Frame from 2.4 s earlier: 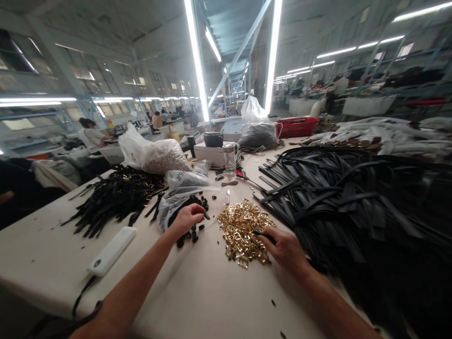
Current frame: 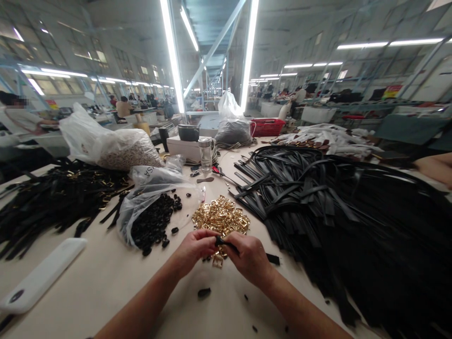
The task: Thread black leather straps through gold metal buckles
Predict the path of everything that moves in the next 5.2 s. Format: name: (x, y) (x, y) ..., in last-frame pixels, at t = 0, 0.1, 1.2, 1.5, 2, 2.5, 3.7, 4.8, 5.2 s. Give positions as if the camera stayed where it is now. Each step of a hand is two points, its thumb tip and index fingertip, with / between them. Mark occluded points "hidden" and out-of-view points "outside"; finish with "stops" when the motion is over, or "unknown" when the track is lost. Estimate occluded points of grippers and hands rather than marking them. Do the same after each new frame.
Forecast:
short black leather strap: (231, 246) (230, 246) (230, 238) (232, 233) (233, 232) (232, 232) (231, 238) (224, 243) (225, 242)
gold metal buckle: hidden hidden hidden hidden hidden hidden (211, 228) (210, 238) (210, 236)
small black keeper loop: (204, 293) (204, 293) (204, 293) (204, 291) (185, 235) hidden hidden (187, 230) (187, 230)
left hand: (219, 240)/(220, 237) (219, 241)/(220, 238) (211, 254)/(208, 253) (203, 303)/(208, 287) (183, 239)/(186, 238) (204, 228)/(207, 227) (213, 229)/(211, 224) (217, 235)/(213, 233) (221, 240)/(219, 240)
right hand: (224, 245)/(227, 250) (224, 246)/(225, 248) (229, 239)/(230, 244) (231, 235)/(231, 238) (231, 235)/(233, 240) (231, 235)/(231, 238) (229, 238)/(233, 248) (223, 244)/(218, 246) (224, 244)/(218, 245)

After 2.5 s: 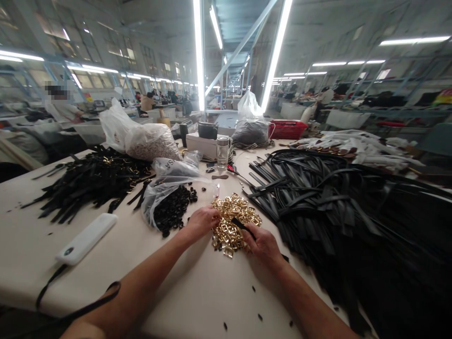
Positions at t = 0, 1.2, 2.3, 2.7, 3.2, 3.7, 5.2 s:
short black leather strap: (245, 228) (243, 233) (238, 236) (239, 235) (242, 233) (244, 234) (240, 235)
gold metal buckle: hidden (225, 221) (224, 230) (225, 228) (227, 226) (229, 224) (235, 231)
left hand: (218, 221)/(220, 220) (228, 222)/(226, 218) (231, 228)/(227, 226) (235, 233)/(233, 233) (232, 226)/(225, 226) (232, 228)/(227, 226) (232, 236)/(238, 223)
right hand: (243, 231)/(243, 233) (242, 233)/(245, 243) (237, 237)/(232, 238) (238, 236)/(232, 237) (241, 234)/(240, 240) (243, 234)/(243, 239) (239, 236)/(238, 241)

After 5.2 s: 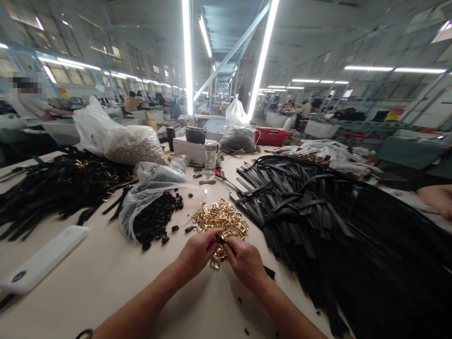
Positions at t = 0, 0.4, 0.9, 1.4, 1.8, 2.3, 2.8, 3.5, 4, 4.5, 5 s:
short black leather strap: (227, 243) (223, 242) (221, 244) (220, 240) stops
left hand: (218, 245)/(224, 231) (216, 242)/(218, 222) (221, 245)/(220, 243) (214, 233)/(213, 230) (219, 239)/(220, 234) (220, 241)/(220, 237) (218, 240)/(220, 235) (220, 241)/(218, 239) (221, 245)/(220, 241) (221, 239)/(222, 237) (222, 241)/(218, 241)
right hand: (226, 245)/(225, 250) (224, 245)/(226, 255) (222, 249)/(222, 259) (226, 246)/(229, 258) (224, 247)/(226, 258) (224, 246)/(227, 258) (224, 246)/(226, 257) (224, 247)/(222, 249) (224, 247)/(224, 254) stops

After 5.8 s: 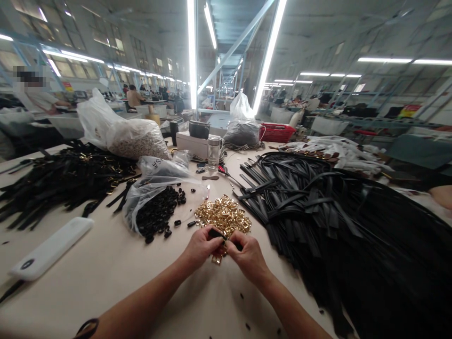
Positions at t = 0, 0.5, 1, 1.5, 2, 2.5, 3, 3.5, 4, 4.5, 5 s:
short black leather strap: (222, 238) (225, 237) (223, 236) (227, 237) (225, 242) (228, 244) (225, 245) (226, 245) (226, 238) (228, 246) (230, 252)
gold metal buckle: (225, 239) (227, 239) (224, 237) (228, 238) (226, 245) (228, 245) (227, 245) (229, 245) (226, 238) (228, 246) (229, 253)
left hand: (225, 239)/(221, 239) (227, 240)/(226, 238) (224, 236)/(219, 235) (224, 239)/(226, 236) (225, 243)/(222, 246) (225, 244)/(226, 247) (227, 242)/(224, 247) (225, 246)/(220, 248) (222, 236)/(219, 239) (227, 250)/(227, 243) (229, 257)/(227, 256)

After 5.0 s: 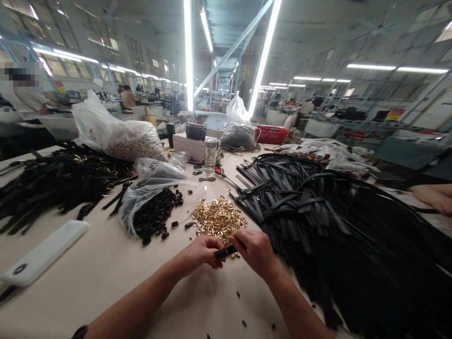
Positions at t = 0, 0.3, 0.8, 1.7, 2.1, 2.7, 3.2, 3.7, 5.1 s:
short black leather strap: (227, 251) (226, 231) (228, 220) (222, 216) (222, 215) (215, 208) (210, 210) (205, 218) (197, 218)
gold metal buckle: (225, 252) (220, 236) (223, 235) (224, 236) (225, 236) hidden hidden hidden hidden
small black keeper loop: hidden hidden hidden hidden (200, 222) (203, 223) (205, 225) (210, 232) (208, 231)
left hand: (226, 256)/(224, 255) (223, 240)/(219, 241) (227, 238)/(223, 244) (174, 228)/(177, 228) (201, 223)/(198, 225) (200, 223)/(199, 224) (203, 225)/(201, 225) (208, 235)/(207, 228) (207, 226)/(207, 226)
right hand: (232, 237)/(233, 243) (235, 232)/(234, 234) (222, 236)/(218, 232) (223, 237)/(223, 246) (224, 237)/(224, 246) (214, 225)/(214, 234) (211, 229)/(210, 236) (212, 239)/(213, 248) (210, 236)/(210, 243)

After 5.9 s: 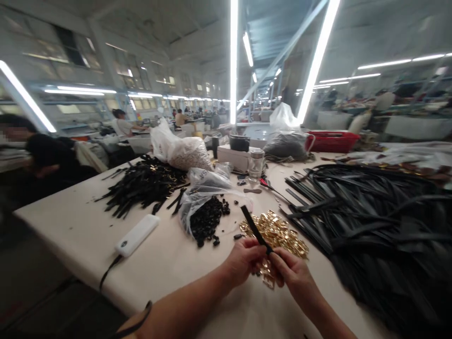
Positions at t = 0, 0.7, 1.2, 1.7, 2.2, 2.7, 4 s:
short black leather strap: hidden hidden hidden hidden (301, 225) (302, 228) (280, 260)

